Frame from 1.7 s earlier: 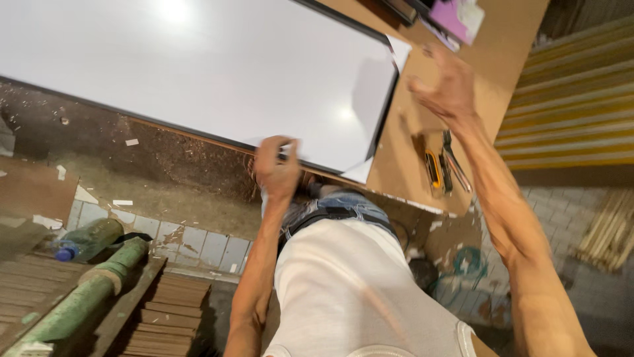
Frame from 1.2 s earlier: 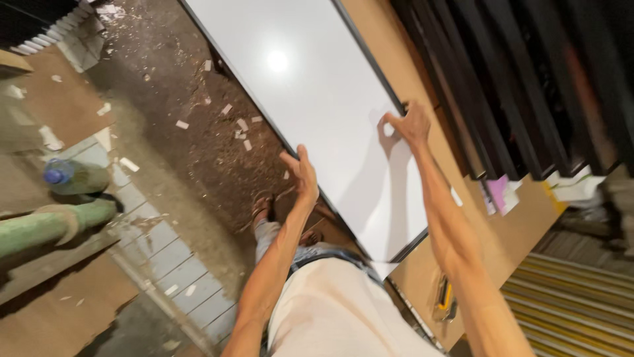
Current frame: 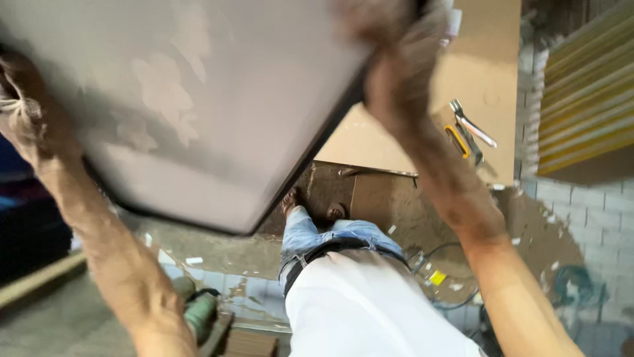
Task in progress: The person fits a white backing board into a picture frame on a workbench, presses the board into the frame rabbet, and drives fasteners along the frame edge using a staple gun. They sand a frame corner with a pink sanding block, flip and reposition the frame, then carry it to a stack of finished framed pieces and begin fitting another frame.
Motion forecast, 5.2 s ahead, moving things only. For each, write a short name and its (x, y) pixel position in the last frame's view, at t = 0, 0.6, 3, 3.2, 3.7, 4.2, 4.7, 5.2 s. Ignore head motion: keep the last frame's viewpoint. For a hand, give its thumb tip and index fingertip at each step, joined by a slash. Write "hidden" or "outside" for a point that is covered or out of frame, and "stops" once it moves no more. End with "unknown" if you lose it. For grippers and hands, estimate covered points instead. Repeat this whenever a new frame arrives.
black picture frame with white backing: (188, 99) (258, 95) (296, 64) stops
pink and white paper corner protector: hidden hidden (535, 50) (558, 59) (456, 102) (434, 82) (419, 93) (417, 94)
left hand: (30, 62)/(26, 57) (237, 49)/(222, 37) (449, 145)/(464, 129) (465, 150)/(477, 141) (439, 86)/(445, 90) (419, 67)/(422, 63) (406, 78)/(407, 76) (406, 81)/(407, 80)
right hand: (346, 53)/(347, 47) (361, 185)/(358, 188) (531, 71)/(560, 56) (544, 85)/(574, 65) (459, 129)/(482, 102) (445, 91)/(455, 76) (424, 111)/(427, 103) (422, 114)/(422, 106)

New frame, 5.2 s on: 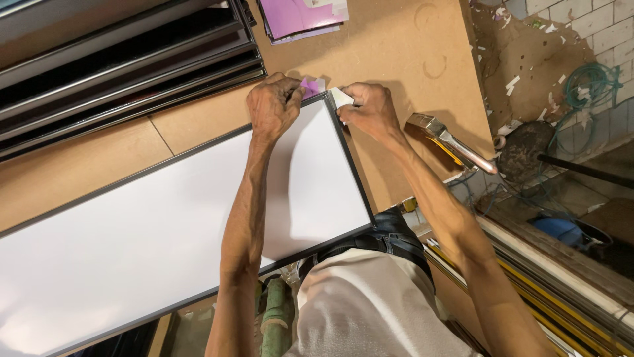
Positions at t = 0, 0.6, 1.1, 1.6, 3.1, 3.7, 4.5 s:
metal staple gun with yellow grip: (448, 143) (448, 143) (448, 143) (448, 143) (360, 70) (352, 68) (423, 70)
pink and white paper corner protector: (324, 91) (322, 99) (316, 104) (318, 104) (308, 108) (312, 107) (311, 113)
left hand: (300, 89)/(301, 85) (309, 109)/(310, 87) (315, 103)/(322, 83) (348, 109)/(315, 84) (343, 108)/(327, 93) (343, 107)/(326, 91) (367, 228)/(345, 212)
right hand: (343, 111)/(338, 96) (335, 122)/(338, 112) (337, 117)/(333, 94) (345, 96)/(337, 93) (410, 51)/(394, 42) (386, 46)/(391, 37) (334, 16)/outside

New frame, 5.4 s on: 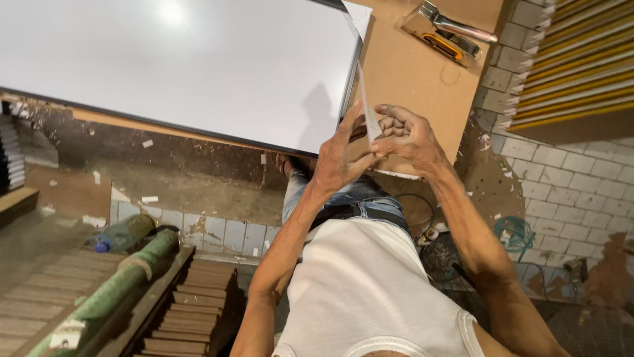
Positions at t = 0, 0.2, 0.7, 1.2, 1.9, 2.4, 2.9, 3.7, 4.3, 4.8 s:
pink and white paper corner protector: (369, 114) (383, 118) (386, 124) (330, 136) (348, 168) (348, 165) (338, 151) stops
left hand: (373, 155)/(361, 111) (359, 151)/(357, 140) (347, 154)/(349, 158) (310, 146)/(302, 152) (330, 180)/(332, 184) (330, 189)/(332, 174) (317, 171)/(317, 156) stops
right hand: (374, 146)/(375, 114) (365, 149)/(380, 126) (420, 95)/(426, 85) unknown

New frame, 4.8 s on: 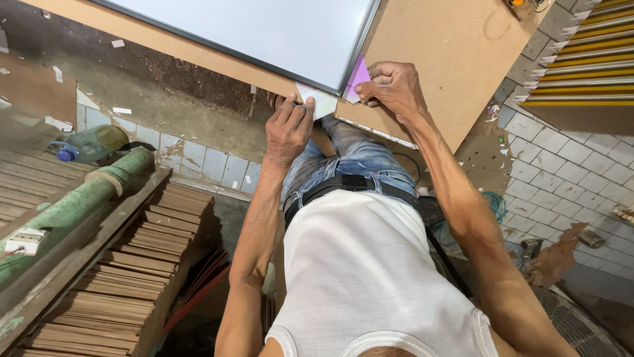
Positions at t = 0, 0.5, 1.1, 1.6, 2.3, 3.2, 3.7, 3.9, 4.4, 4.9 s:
metal staple gun with yellow grip: (523, 5) (523, 5) (523, 5) (523, 5) (486, 15) (370, 150) stops
pink and white paper corner protector: (338, 95) (346, 98) (344, 87) (345, 91) (346, 92) (352, 108) (349, 120) stops
left hand: (308, 112)/(311, 97) (314, 111)/(323, 88) (322, 106)/(331, 87) (341, 96)/(333, 86) (344, 93)/(333, 87) (348, 107)/(341, 100) (339, 121)/(359, 112) (346, 111)/(357, 115) (337, 126)/(357, 121) (346, 119)/(359, 122)
right hand: (358, 87)/(361, 80) (371, 100)/(362, 76) (351, 81)/(361, 76) (348, 82)/(360, 77) (472, 64)/(498, 43) (372, 175)/(379, 149) (370, 172)/(375, 145) (369, 175)/(375, 151) stops

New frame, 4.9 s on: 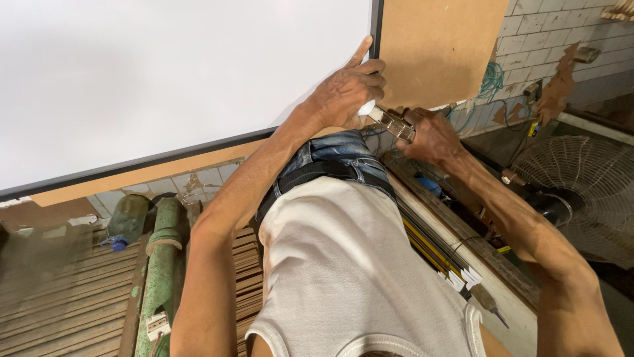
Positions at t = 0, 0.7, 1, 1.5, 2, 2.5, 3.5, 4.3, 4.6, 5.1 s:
black picture frame with white backing: (158, 71) (158, 71) (76, 40) (88, 7) (80, 50) outside outside outside outside outside
metal staple gun with yellow grip: (396, 125) (445, 72) (420, 75) stops
pink and white paper corner protector: (368, 107) (364, 97) (355, 92) (337, 118) (278, 205) (204, 313) outside outside outside hidden
left hand: (363, 106)/(377, 104) (355, 108)/(374, 67) (283, 119)/(265, 105) (149, 110)/(139, 132) (154, 192)/(165, 170) (5, 297)/outside outside outside outside outside
right hand: (402, 143)/(401, 114) (431, 85)/(443, 86) outside outside (234, 64)/(284, 44) (95, 316)/(54, 287) outside outside outside outside

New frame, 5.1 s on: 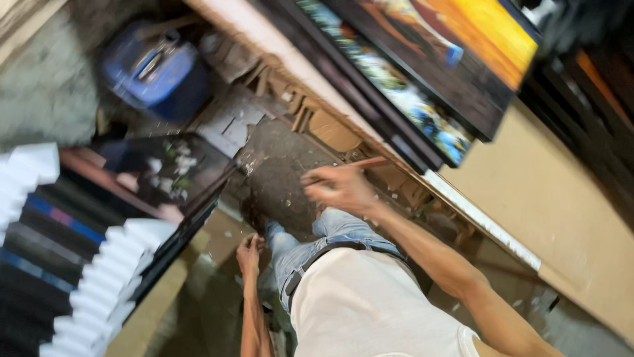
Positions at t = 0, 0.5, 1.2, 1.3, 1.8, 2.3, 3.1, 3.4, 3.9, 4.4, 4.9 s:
framed vase picture with white backing: (436, 45) (380, 24) (457, 139) (471, 156) (600, 264) (574, 229) (605, 226) (591, 241) (587, 278) (525, 263) (530, 231)
left hand: (257, 220)/(260, 219) (349, 121)/(356, 99) (359, 144)/(359, 118) (375, 155)/(375, 138) (566, 248)/(558, 247) (578, 196)/(579, 204) (579, 184)/(583, 167) unknown
right hand: (314, 188)/(307, 177) (458, 140)/(448, 143) (494, 292)/(486, 281) (507, 311)/(499, 300) outside outside outside (598, 290)/(582, 290) (580, 297)/(580, 298) (590, 281)/(594, 279) (601, 279)/(605, 272)

